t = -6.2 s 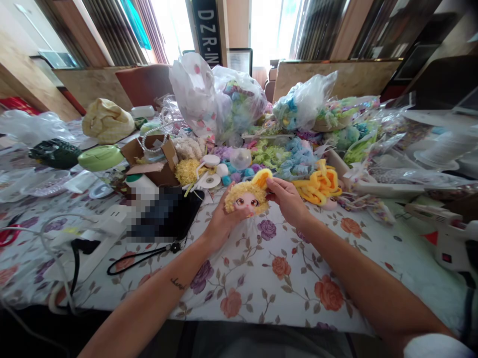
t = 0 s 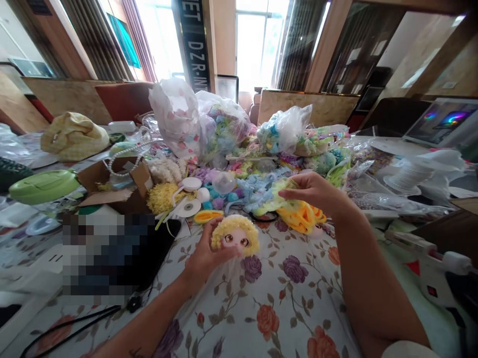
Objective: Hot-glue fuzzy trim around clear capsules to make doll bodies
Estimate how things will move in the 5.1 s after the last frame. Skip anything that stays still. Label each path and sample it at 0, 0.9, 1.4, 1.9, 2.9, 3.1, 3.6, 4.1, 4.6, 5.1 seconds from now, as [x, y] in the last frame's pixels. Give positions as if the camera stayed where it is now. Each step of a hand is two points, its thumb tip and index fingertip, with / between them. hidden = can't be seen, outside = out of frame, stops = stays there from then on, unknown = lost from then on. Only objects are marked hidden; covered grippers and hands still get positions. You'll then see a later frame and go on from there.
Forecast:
doll head capsule with curly yellow hair: [235, 237] [264, 225] [263, 226] [255, 220] [267, 236] [276, 241] [278, 243] [279, 239] [284, 239] [279, 246]
light green ruffled trim: [272, 202] [280, 209] [273, 210] [276, 204] [263, 219] [276, 222] [277, 227] [283, 222] [286, 223] [286, 225]
left hand: [237, 243]/[223, 219] [271, 230]/[255, 206] [268, 234]/[253, 209] [257, 224]/[247, 207] [272, 245]/[256, 212] [279, 253]/[255, 208] [286, 250]/[285, 216] [275, 215]/[268, 225] [281, 229]/[277, 225] [275, 225]/[266, 230]
right hand: [280, 193]/[299, 198] [273, 201]/[267, 210] [269, 203]/[272, 214] [274, 205]/[280, 207] [265, 216]/[266, 221] [282, 221]/[280, 228] [274, 242]/[274, 228] [273, 240]/[284, 222] [273, 239]/[285, 222] [292, 227]/[299, 223]

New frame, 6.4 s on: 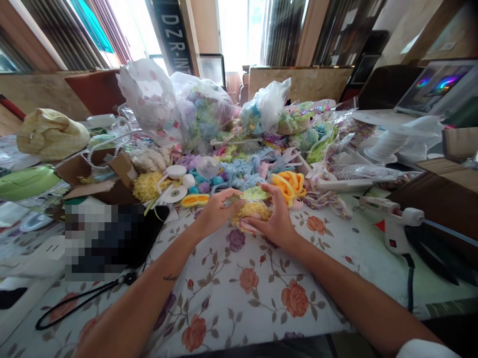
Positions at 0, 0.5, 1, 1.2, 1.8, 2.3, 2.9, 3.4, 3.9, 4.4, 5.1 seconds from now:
doll head capsule with curly yellow hair: [252, 215] [251, 212] [250, 211] [250, 210] [252, 209] [249, 209] [250, 210] [251, 205] [242, 204] [239, 212] [237, 221]
light green ruffled trim: [253, 194] [252, 195] [254, 193] [256, 193] [254, 192] [249, 192] [248, 194] [250, 189] [241, 189] [237, 197] [235, 206]
left hand: [247, 199]/[244, 197] [249, 206]/[244, 196] [245, 204]/[242, 195] [245, 204]/[242, 197] [247, 203]/[235, 203] [242, 203]/[231, 205] [245, 207]/[234, 206] [234, 199]/[235, 204] [236, 213]/[228, 204] [231, 220]/[224, 212] [217, 213]/[219, 222]
right hand: [244, 218]/[260, 185] [264, 201]/[261, 200] [269, 198]/[268, 202] [272, 198]/[273, 203] [268, 202]/[272, 207] [266, 205]/[270, 208] [267, 209]/[267, 210] [257, 214]/[263, 201] [253, 220]/[254, 202] [250, 223]/[252, 214] [248, 226]/[252, 214]

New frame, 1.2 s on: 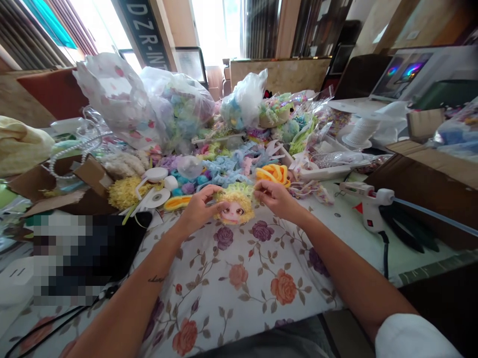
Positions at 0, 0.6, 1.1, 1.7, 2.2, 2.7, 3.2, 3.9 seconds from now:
doll head capsule with curly yellow hair: [235, 207] [237, 205] [233, 206] [234, 207] [235, 202] [226, 202] [223, 210] [222, 219]
light green ruffled trim: [238, 189] [236, 188] [232, 189] [230, 191] [231, 186] [223, 187] [218, 195] [217, 205]
left hand: [229, 202]/[226, 194] [231, 200]/[219, 202] [225, 201]/[215, 204] [229, 204]/[218, 204] [216, 198]/[218, 202] [220, 212]/[212, 203] [214, 220]/[207, 212] [199, 213]/[203, 223]
right hand: [256, 192]/[257, 197] [252, 197]/[257, 201] [250, 200]/[255, 203] [251, 204]/[252, 205] [242, 210]/[248, 197] [237, 217]/[238, 199] [235, 220]/[237, 211] [233, 224]/[237, 211]

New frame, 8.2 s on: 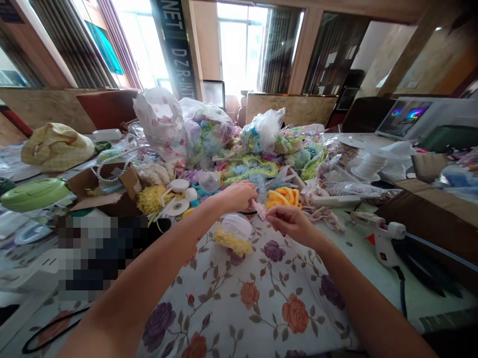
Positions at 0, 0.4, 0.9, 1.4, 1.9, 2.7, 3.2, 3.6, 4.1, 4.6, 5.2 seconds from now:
doll head capsule with curly yellow hair: [234, 234] [234, 234] [234, 234] [242, 229] [254, 230] [260, 217] [260, 216] [261, 215] [259, 215] [261, 215] [262, 211]
pink lace trim: [259, 209] [247, 198] [255, 207] [251, 201] [249, 199] [255, 200] [255, 198] [258, 199] [259, 199] [262, 200] [263, 195]
left hand: [250, 203]/[251, 208] [238, 189]/[238, 195] [242, 211]/[240, 198] [246, 245]/[245, 209] [259, 239]/[238, 198] [266, 224]/[247, 185] [251, 201]/[250, 207] [248, 202]/[246, 213] [255, 220]/[246, 208] [256, 220]/[247, 209] [259, 214]/[248, 203]
right hand: [268, 217]/[268, 225] [255, 211]/[256, 217] [256, 209]/[252, 212] [257, 206]/[253, 205] [252, 207]/[254, 209] [256, 213]/[255, 198] [257, 211]/[256, 196] [256, 210]/[257, 195] [270, 201]/[266, 197] [275, 211]/[273, 213] [278, 207]/[276, 207]

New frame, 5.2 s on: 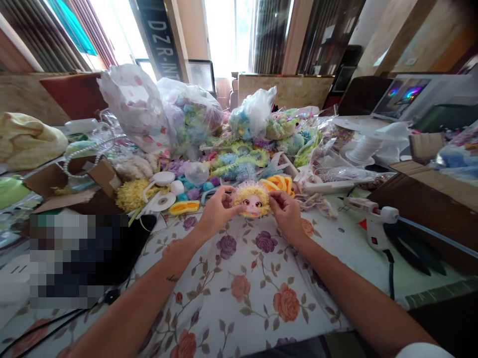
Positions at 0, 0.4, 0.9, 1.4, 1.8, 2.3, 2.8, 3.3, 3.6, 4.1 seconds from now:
doll head capsule with curly yellow hair: [251, 202] [248, 206] [246, 208] [238, 211] [238, 210] [243, 209] [207, 223] stops
pink lace trim: [250, 186] [246, 191] [244, 195] [247, 203] [292, 159] [322, 140] [268, 195] [245, 217] [253, 203] [253, 213]
left hand: [248, 206]/[237, 194] [243, 209]/[234, 197] [242, 210]/[233, 199] [233, 214]/[225, 202] [244, 218]/[224, 194] [255, 223]/[256, 199] [212, 238]/[221, 213] [220, 233]/[231, 208] [252, 184]/[259, 186] [259, 204]/[249, 208]
right hand: [268, 197]/[267, 197] [262, 207]/[262, 206] [259, 206]/[260, 207] [251, 213]/[253, 220] [317, 156]/[315, 165] [386, 135]/[388, 139] [286, 213]/[286, 224] [249, 218]/[253, 226] [266, 206]/[264, 211] [259, 227]/[255, 227]

